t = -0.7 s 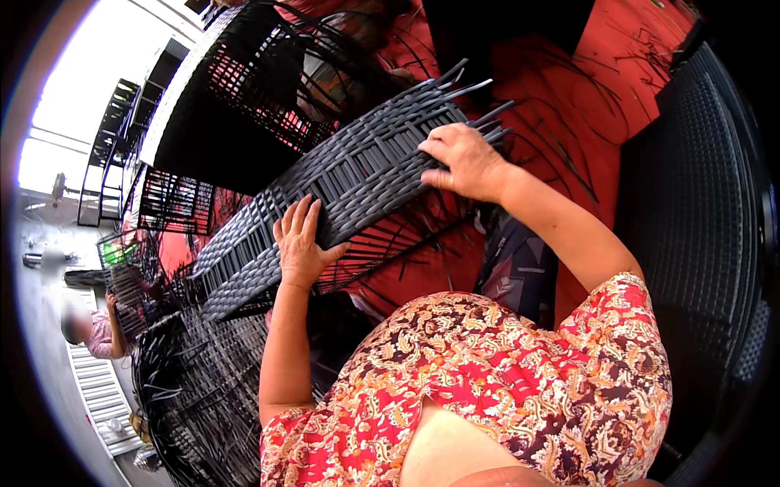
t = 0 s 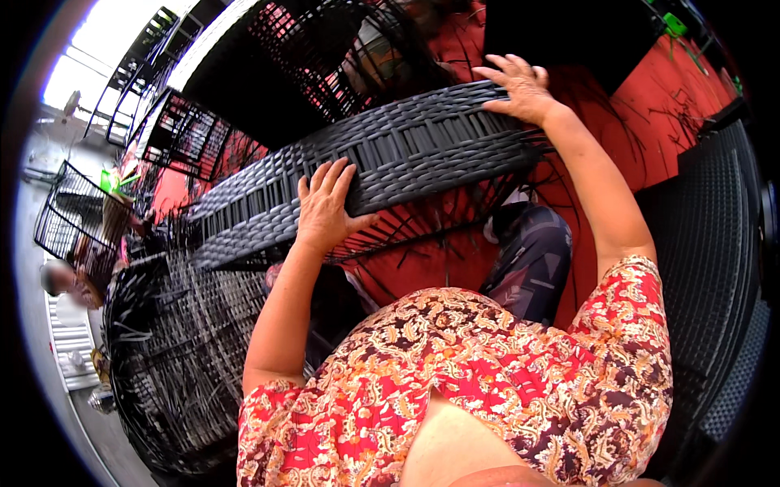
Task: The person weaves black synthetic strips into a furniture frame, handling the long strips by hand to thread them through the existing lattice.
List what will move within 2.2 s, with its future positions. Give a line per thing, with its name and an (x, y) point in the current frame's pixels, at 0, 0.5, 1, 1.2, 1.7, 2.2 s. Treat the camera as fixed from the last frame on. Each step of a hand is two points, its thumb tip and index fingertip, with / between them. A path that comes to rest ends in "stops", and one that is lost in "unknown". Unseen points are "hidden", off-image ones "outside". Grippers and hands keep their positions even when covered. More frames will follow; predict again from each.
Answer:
black woven furniture frame: (372, 158) (333, 176) (343, 170) (312, 177) (311, 168) (363, 164)
left hand: (375, 218)/(351, 166) (383, 215)/(358, 163) (310, 185)/(295, 171) (254, 206)/(241, 203) (258, 204)/(245, 192) (254, 213)/(242, 200)
right hand: (491, 107)/(482, 70) (391, 127)/(390, 90) (390, 109)/(400, 84) (335, 125)/(338, 89) (338, 112)/(357, 102) (351, 183)/(348, 144)

